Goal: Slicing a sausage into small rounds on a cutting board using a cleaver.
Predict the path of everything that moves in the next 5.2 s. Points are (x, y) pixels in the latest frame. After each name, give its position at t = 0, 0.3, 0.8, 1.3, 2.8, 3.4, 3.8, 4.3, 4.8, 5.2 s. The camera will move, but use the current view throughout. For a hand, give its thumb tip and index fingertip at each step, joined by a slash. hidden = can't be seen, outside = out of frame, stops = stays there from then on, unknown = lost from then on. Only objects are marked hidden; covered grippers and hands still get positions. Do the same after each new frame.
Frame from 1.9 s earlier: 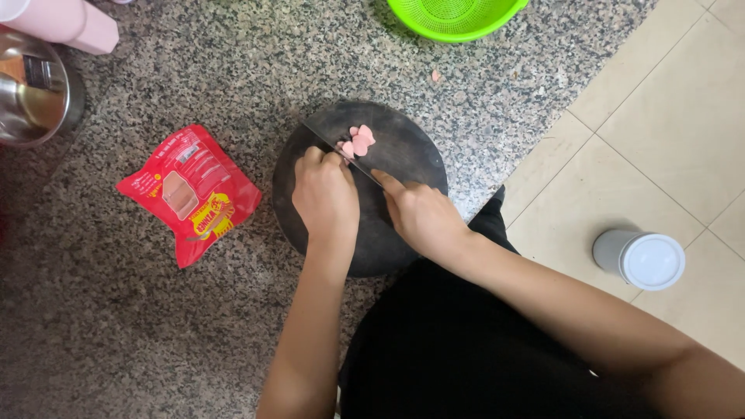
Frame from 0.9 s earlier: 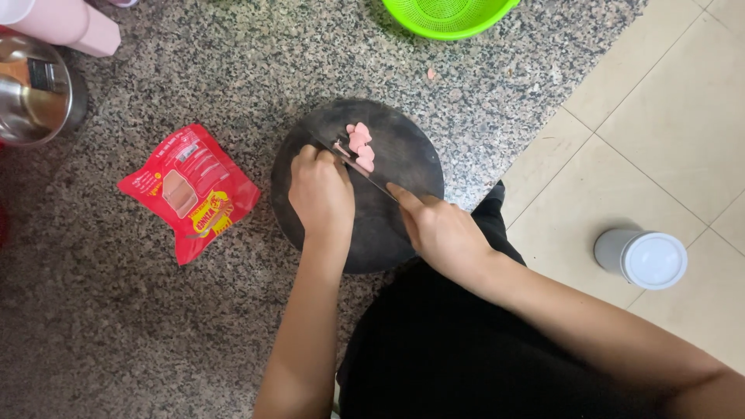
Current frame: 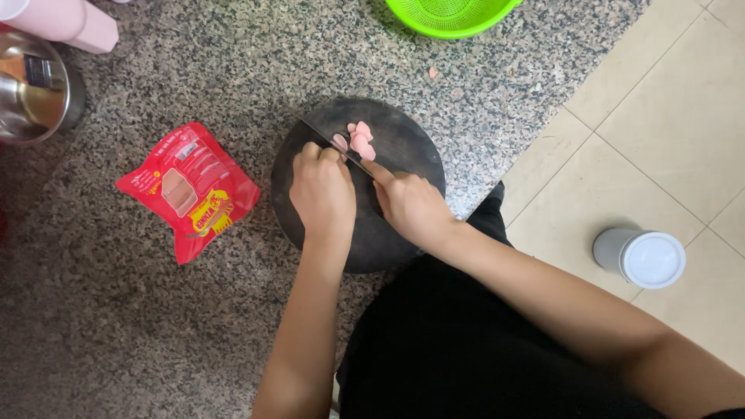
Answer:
cleaver with wooden handle: (353, 161) (368, 169) (374, 179) (355, 164) (359, 167) (368, 168) (374, 181) (359, 170) (353, 163) (371, 166)
right hand: (378, 187)/(367, 162) (399, 202)/(387, 176) (408, 212)/(394, 182) (384, 194)/(372, 166) (390, 197)/(376, 171) (397, 200)/(384, 174) (408, 215)/(394, 183) (391, 200)/(377, 174) (380, 189)/(368, 165) (409, 203)/(396, 172)

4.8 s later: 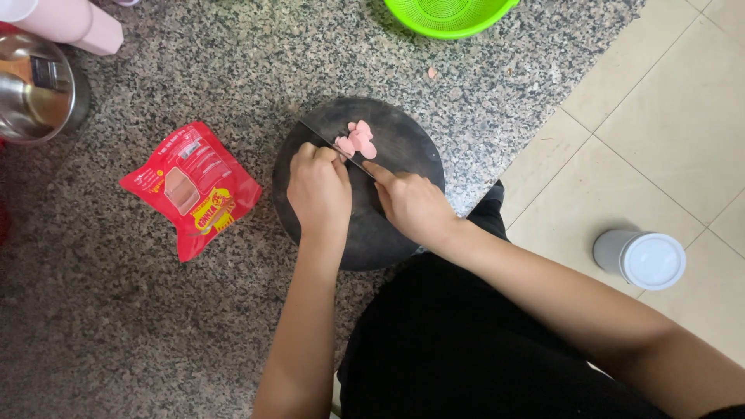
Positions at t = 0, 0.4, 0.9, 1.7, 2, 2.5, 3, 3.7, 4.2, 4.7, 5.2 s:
cleaver with wooden handle: (352, 161) (369, 162) (388, 195) (434, 156) (424, 152) (429, 150) (437, 155) (438, 146) (441, 143) (434, 147) (386, 161)
pink sausage: (341, 158) (343, 161) hidden hidden hidden (334, 196) (334, 196) (334, 196) (334, 196) (334, 196) (323, 195)
green plastic colander: (449, 9) (449, 9) (449, 9) (449, 9) (449, 9) (449, 9) (449, 9) (360, 27) (348, 22) stops
bunch of pink sausage slices: (359, 140) (359, 140) (363, 148) (363, 141) (368, 141) (375, 109) (369, 45) stops
left hand: (336, 159)/(333, 163) (338, 155)/(334, 169) (362, 169)/(338, 163) (369, 149)/(361, 136) (378, 169)/(379, 142) (394, 139)/(400, 127) outside (332, 111)/(351, 93) (378, 150)/(366, 145) (347, 103)/(338, 98) (334, 193)/(320, 173)
right hand: (378, 186)/(366, 163) (406, 199)/(394, 169) (415, 221)/(397, 189) (445, 183)/(444, 174) (434, 182)/(438, 174) (439, 181)/(447, 168) (446, 182)/(455, 172) (445, 182)/(455, 177) (447, 180)/(454, 172) (445, 184)/(450, 177) (409, 187)/(402, 167)

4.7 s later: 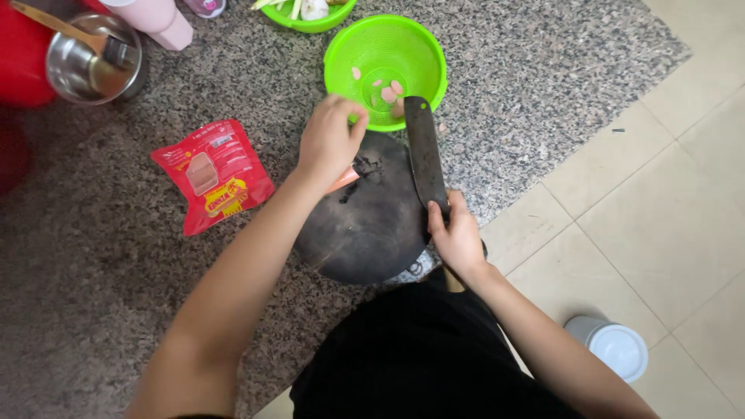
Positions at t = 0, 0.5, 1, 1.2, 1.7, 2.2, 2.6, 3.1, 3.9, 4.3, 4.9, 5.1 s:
cleaver with wooden handle: (428, 172) (387, 171) (349, 175) (358, 175) (358, 179) (359, 180) (357, 177) (347, 169) (335, 160) (353, 174) (351, 170) (341, 163)
pink sausage: (342, 180) (329, 179) (331, 158) (332, 157) (334, 156) hidden hidden hidden hidden hidden hidden hidden
left hand: (365, 119)/(359, 114) (336, 192)/(329, 171) (336, 168)/(330, 171) (334, 162)/(333, 168) (336, 168)/(335, 169) (335, 167)/(330, 168) stops
right hand: (431, 205)/(437, 201) (401, 197)/(398, 180) (375, 204)/(368, 182) (380, 207)/(374, 180) (384, 211)/(376, 184) (389, 216)/(379, 185) (389, 216)/(378, 185) (377, 204)/(368, 176) (359, 185)/(350, 162) (383, 208)/(374, 180) (380, 203)/(370, 178) (369, 195)/(361, 172)

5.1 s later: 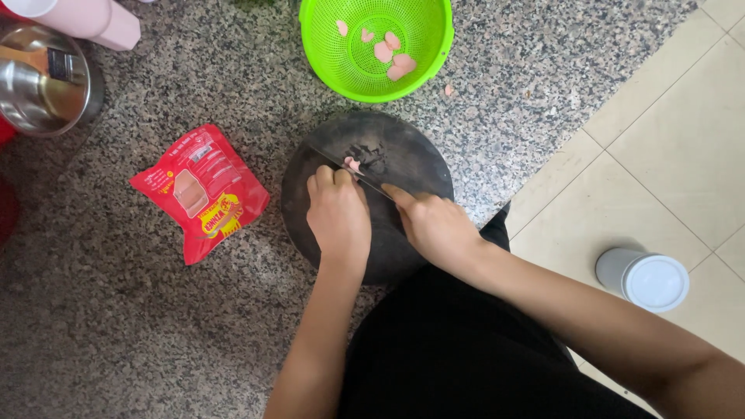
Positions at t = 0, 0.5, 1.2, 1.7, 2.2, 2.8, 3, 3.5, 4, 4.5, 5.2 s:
cleaver with wooden handle: (363, 179) (372, 181) (375, 188) (359, 178) (382, 196) (366, 186) (360, 186) (352, 181) (384, 192) (378, 200) (357, 188)
pink sausage: hidden (355, 178) (350, 181) (347, 183) (343, 186) (346, 183) (343, 186) (342, 189) (342, 197) stops
right hand: (402, 212)/(387, 186) (408, 212)/(393, 186) (415, 220)/(397, 192) (392, 206)/(379, 184) (423, 227)/(405, 200) (401, 213)/(384, 188) (395, 216)/(380, 191) (384, 209)/(370, 187) (416, 223)/(402, 202) (416, 231)/(401, 206) (389, 214)/(376, 190)

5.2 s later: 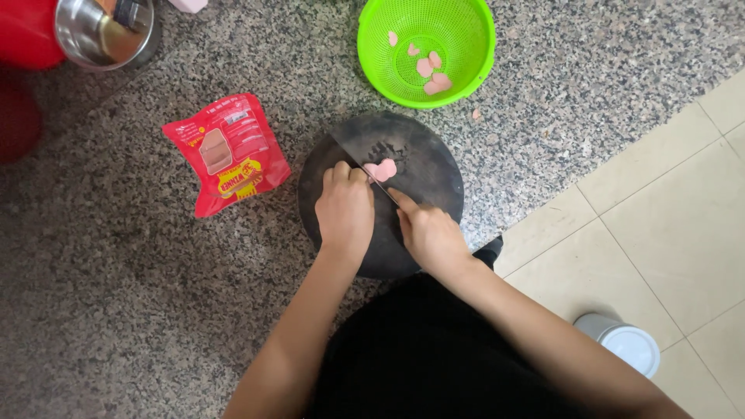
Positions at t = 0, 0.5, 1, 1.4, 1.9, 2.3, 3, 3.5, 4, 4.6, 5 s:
cleaver with wooden handle: (375, 182) (389, 186) (443, 185) (481, 194) (523, 200) (521, 188) outside outside outside outside outside
pink sausage: (368, 180) (364, 188) (394, 218) stops
small stack of pink sausage slices: (382, 170) (382, 170) (395, 175) (399, 172) (434, 79) hidden hidden hidden hidden hidden hidden
left hand: (367, 181)/(361, 183) (363, 188)/(357, 181) (400, 187)/(396, 157) (402, 181)/(393, 176) (418, 92)/(411, 65) (433, 296)/(425, 279) outside outside outside outside outside
right hand: (399, 212)/(392, 188) (426, 231)/(417, 197) (463, 220)/(463, 209) (491, 239)/(489, 231) (532, 246)/(527, 235) (562, 238)/(561, 202) outside outside outside outside outside

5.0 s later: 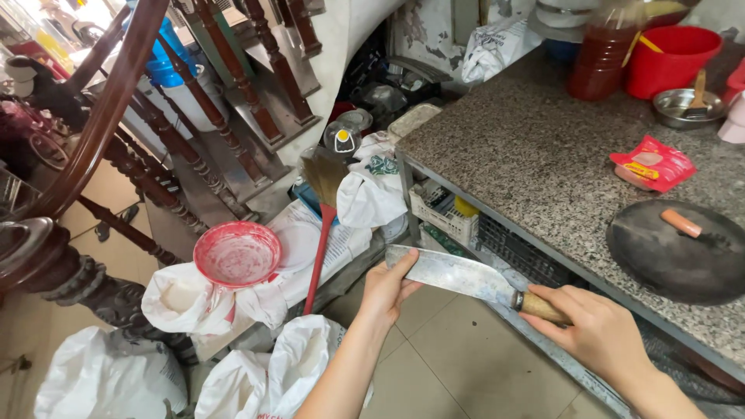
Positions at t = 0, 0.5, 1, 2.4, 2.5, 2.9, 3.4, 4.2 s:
cleaver with wooden handle: (466, 277) (418, 269) (389, 266) (411, 266) (412, 266) (407, 262) (432, 263) (511, 250)
left hand: (411, 252)/(418, 256) (361, 249)/(364, 256) (332, 243)/(338, 248) (348, 255)/(354, 247) (350, 258)/(356, 248) (352, 254)/(359, 244) (370, 245)/(378, 246) (398, 243)/(396, 270)
right hand: (521, 317)/(533, 291) (466, 301)/(474, 272) (424, 295)/(435, 271) (437, 292)/(432, 256) (439, 291)/(437, 256) (439, 290)/(438, 258) (462, 300)/(464, 268) (539, 289)/(546, 268)

